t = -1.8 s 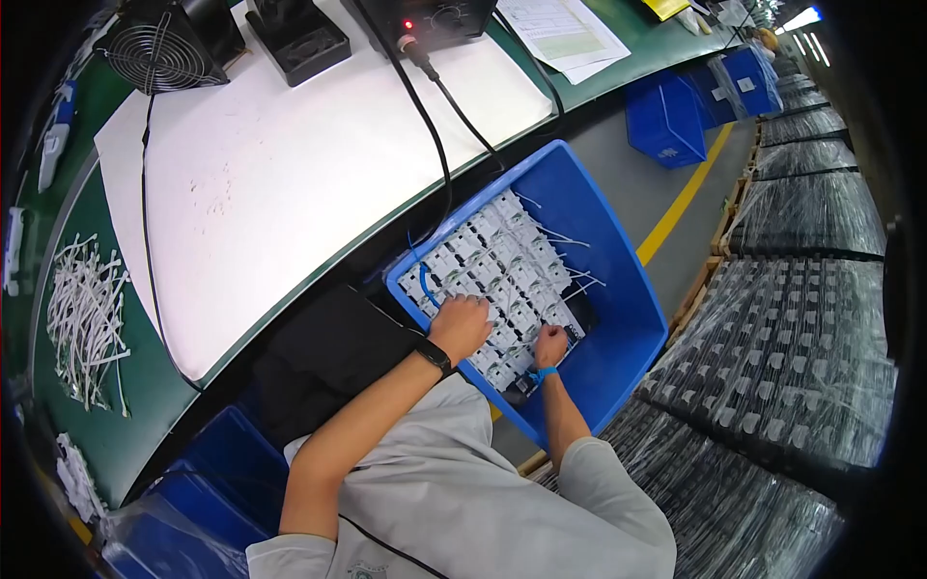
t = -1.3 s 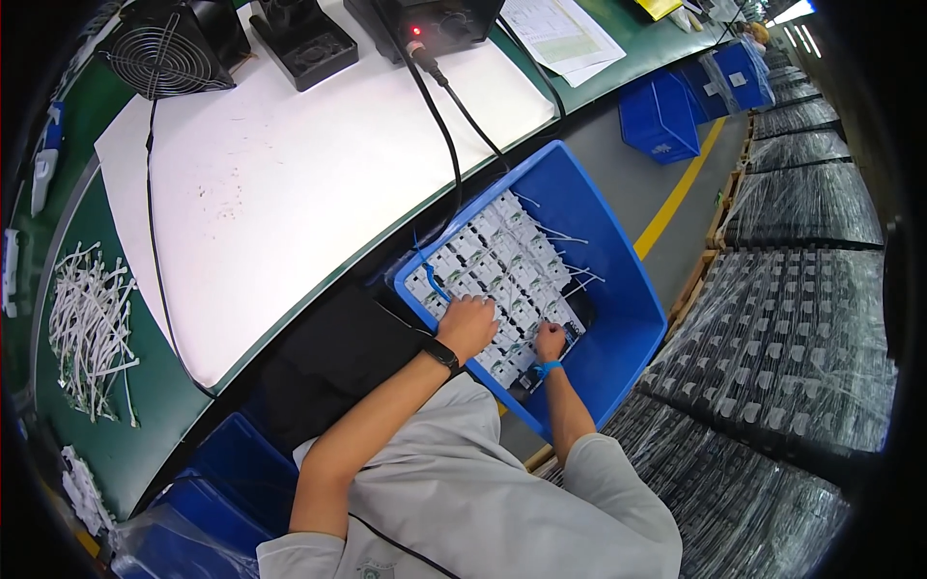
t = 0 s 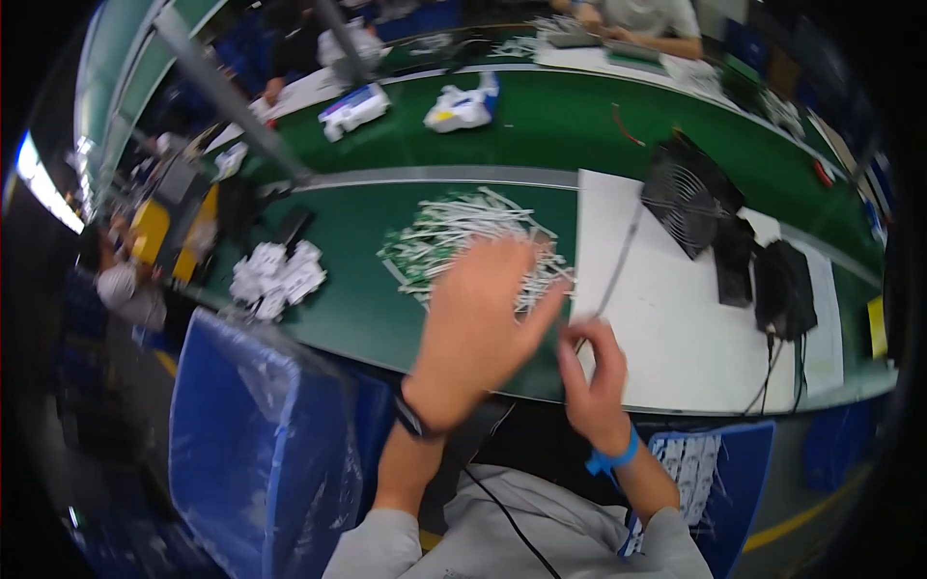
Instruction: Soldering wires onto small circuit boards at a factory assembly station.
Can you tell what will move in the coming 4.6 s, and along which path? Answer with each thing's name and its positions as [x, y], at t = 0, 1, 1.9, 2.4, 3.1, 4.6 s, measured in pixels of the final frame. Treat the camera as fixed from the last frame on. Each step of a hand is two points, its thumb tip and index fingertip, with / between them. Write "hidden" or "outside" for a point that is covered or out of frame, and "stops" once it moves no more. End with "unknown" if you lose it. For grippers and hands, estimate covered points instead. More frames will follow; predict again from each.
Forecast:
white plastic housing: hidden [315, 263] [404, 243] [399, 239] [409, 246] [429, 258]
small green circuit board with white wire: hidden hidden hidden [457, 294] [463, 254] [464, 251]
left hand: [548, 281]/[538, 261] [325, 290]/[313, 259] [391, 217]/[424, 214] [396, 231]/[398, 212] [407, 237]/[396, 215] [427, 251]/[428, 227]
right hand: [559, 350]/[565, 331] [471, 334]/[473, 321] [459, 298]/[462, 292] [460, 322]/[467, 307] [461, 263]/[469, 253] [462, 256]/[463, 266]

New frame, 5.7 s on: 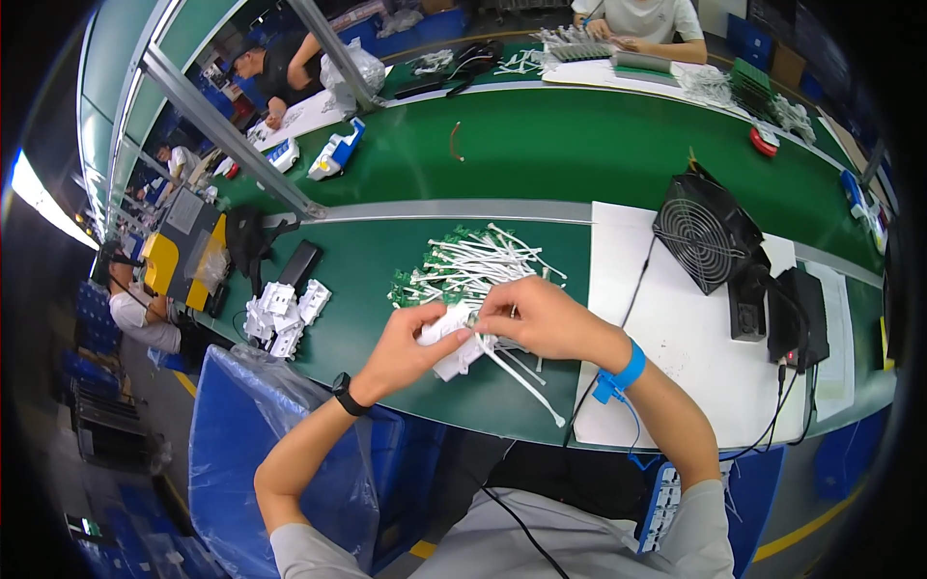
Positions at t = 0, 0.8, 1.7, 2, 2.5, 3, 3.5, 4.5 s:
white plastic housing: [450, 342] [655, 298] [667, 315] [667, 316] [679, 331] stops
small green circuit board with white wire: [474, 318] [663, 283] [675, 316] [675, 312] [684, 325] [684, 327] [683, 326] [691, 333]
black soldering iron: [768, 281] [768, 281] [783, 302] [781, 302] [783, 300] [787, 296] [792, 291] [798, 342]
left hand: [464, 337]/[458, 330] [662, 286]/[658, 286] [668, 321]/[672, 288] [667, 320]/[673, 288] [669, 329]/[682, 300] [671, 330]/[681, 303] [671, 328]/[682, 304] [671, 350]/[675, 301]
right hand: [478, 328]/[488, 327] [639, 341]/[639, 323] [777, 290]/[776, 288] [777, 289]/[775, 288] [778, 293]/[778, 286] [783, 286]/[782, 282] [786, 282]/[784, 278] [812, 352]/[810, 347]

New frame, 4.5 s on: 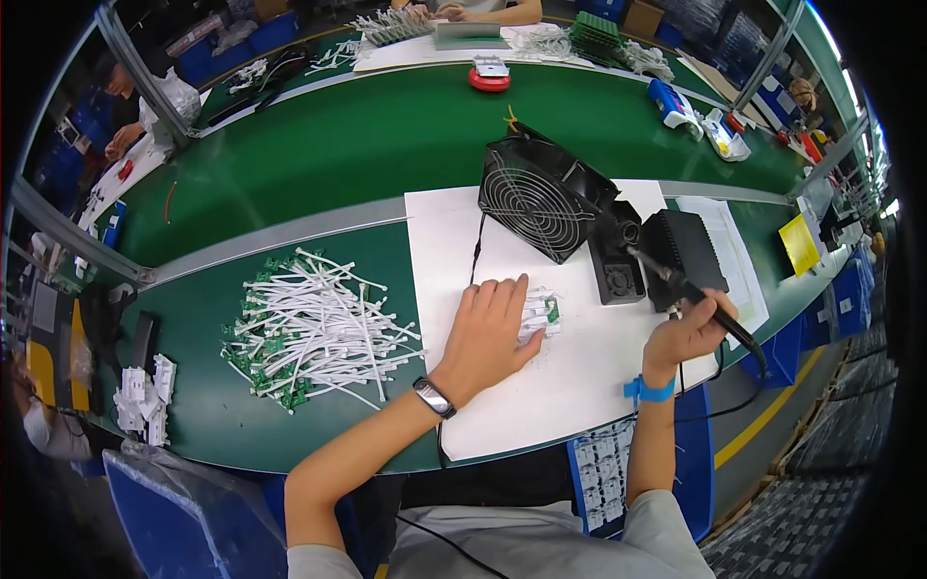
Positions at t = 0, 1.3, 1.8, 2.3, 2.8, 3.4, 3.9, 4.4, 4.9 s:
small green circuit board with white wire: [552, 310] [547, 313] [549, 312] [549, 312] [549, 312] [539, 323] [537, 324] [542, 312] [549, 292]
black soldering iron: [687, 291] [627, 321] [622, 326] [627, 321] [634, 318] [635, 328] [633, 331] [650, 321] [637, 317]
left hand: [533, 333]/[524, 280] [513, 354]/[543, 322] [514, 355]/[546, 321] unknown
right hand: [708, 295]/[703, 290] [615, 320]/[624, 318] [609, 329]/[621, 324] [627, 326]/[628, 322] [639, 318]/[635, 319] [631, 328]/[627, 329] [619, 331]/[617, 333] [642, 320]/[634, 317] [627, 311]/[628, 312]

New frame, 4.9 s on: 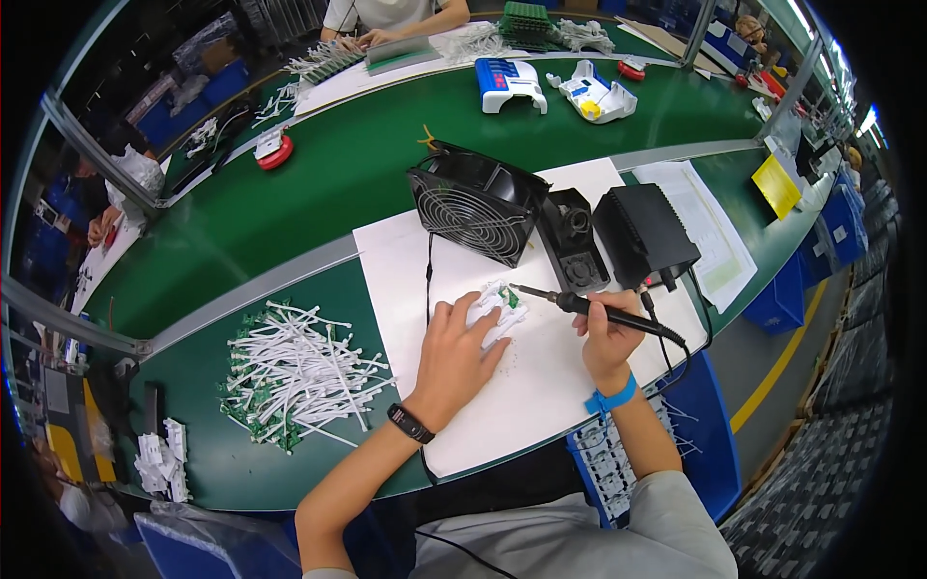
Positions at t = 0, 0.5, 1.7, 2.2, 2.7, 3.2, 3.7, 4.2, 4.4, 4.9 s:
white plastic housing: [497, 313] [496, 315] [498, 315] [500, 315] [499, 315] [501, 313] [502, 314] [460, 296] [239, 261] [205, 256]
small green circuit board with white wire: [510, 297] [507, 297] [508, 296] [512, 297] [511, 297] [509, 297] [511, 298] [464, 271] [240, 249] [206, 244]
black soldering iron: [595, 308] [571, 327] [578, 328] [583, 327] [581, 328] [625, 304] [606, 226] [591, 223] stops
left hand: [500, 342]/[496, 313] [508, 352]/[494, 324] [508, 353]/[495, 326] [508, 354]/[495, 326] [508, 353]/[495, 326] [508, 352]/[495, 327] [509, 350]/[497, 324] [473, 324]/[455, 295] [318, 236]/[294, 228] [234, 248]/[195, 234]
right hand: [592, 301]/[593, 301] [563, 315]/[574, 322] [576, 313]/[582, 323] [585, 315]/[588, 323] [583, 313]/[590, 325] [639, 288]/[634, 298] [585, 212]/[593, 215] [572, 293]/[576, 290] [529, 413]/[522, 391] outside

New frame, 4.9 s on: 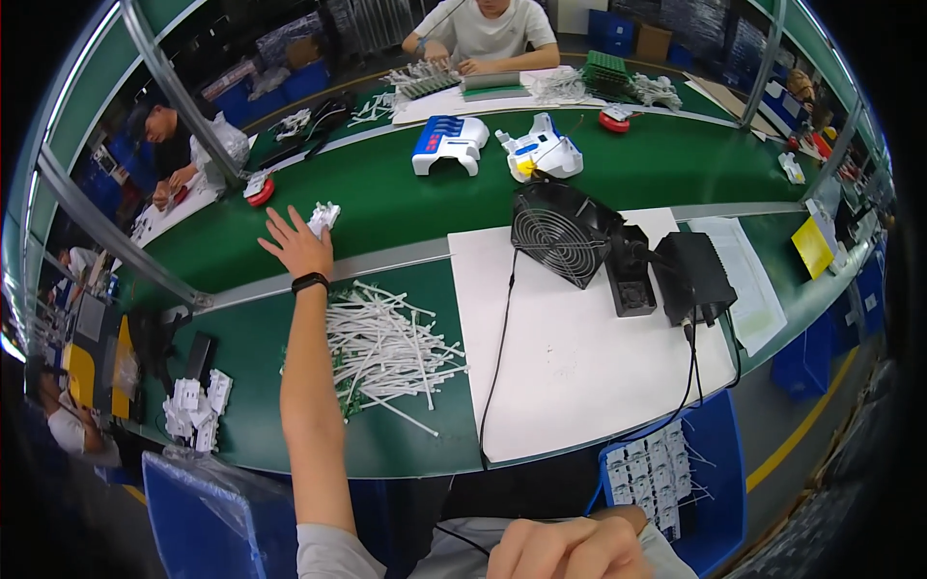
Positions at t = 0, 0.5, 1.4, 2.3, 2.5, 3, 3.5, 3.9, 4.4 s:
white plastic housing: [323, 220] [226, 260] stops
small green circuit board with white wire: [327, 210] [230, 251] stops
white plastic housing: [219, 389] [219, 389] [204, 392] [170, 354] [216, 364] [352, 394] [400, 391] [434, 383] [478, 310]
small green circuit board with white wire: hidden hidden hidden [428, 258] [382, 294] [396, 336] [421, 336] [453, 346] [486, 299]
left hand: [321, 230]/[287, 208] [217, 301]/[197, 294] [239, 399]/[210, 366] [195, 334]/[202, 330] [237, 312]/[279, 308] [359, 320]/[400, 361] [410, 333]/[426, 371] [452, 354]/[445, 350] [477, 299]/[463, 305]
right hand: outside outside [417, 311]/[446, 309] [426, 274]/[428, 270] [400, 302]/[397, 294] [405, 338]/[407, 332] [424, 347]/[423, 328] [454, 353]/[451, 342] [511, 319]/[508, 312]

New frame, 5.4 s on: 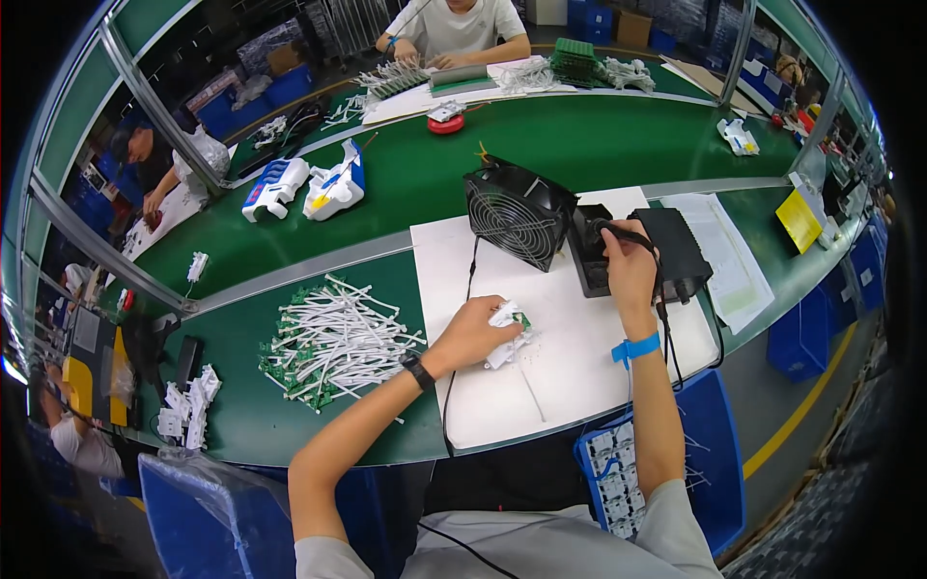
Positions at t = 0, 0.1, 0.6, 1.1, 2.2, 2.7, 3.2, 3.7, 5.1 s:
black soldering iron: [624, 234] [625, 235] [624, 242] [647, 288] [585, 305] [587, 305] [589, 298] [593, 304] [590, 310]
white plastic housing: [507, 334] [509, 329] [519, 306] [504, 314] [499, 320] stops
small green circuit board with white wire: [521, 320] [523, 316] [527, 302] [509, 310] [512, 316] stops
left hand: [520, 328]/[512, 320] [523, 324]/[512, 314] [522, 308]/[511, 284] [501, 315]/[504, 287] [492, 348]/[506, 324] [493, 347]/[507, 324] [495, 344]/[507, 319] [493, 345]/[509, 315] [483, 344]/[506, 315]
right hand: [607, 231]/[610, 235] [612, 229]/[616, 230] [610, 230]/[614, 226] [635, 280]/[631, 275] [569, 304]/[575, 300] [576, 303]/[577, 299] [582, 294]/[580, 294] [588, 301]/[587, 297] [581, 306]/[585, 305]

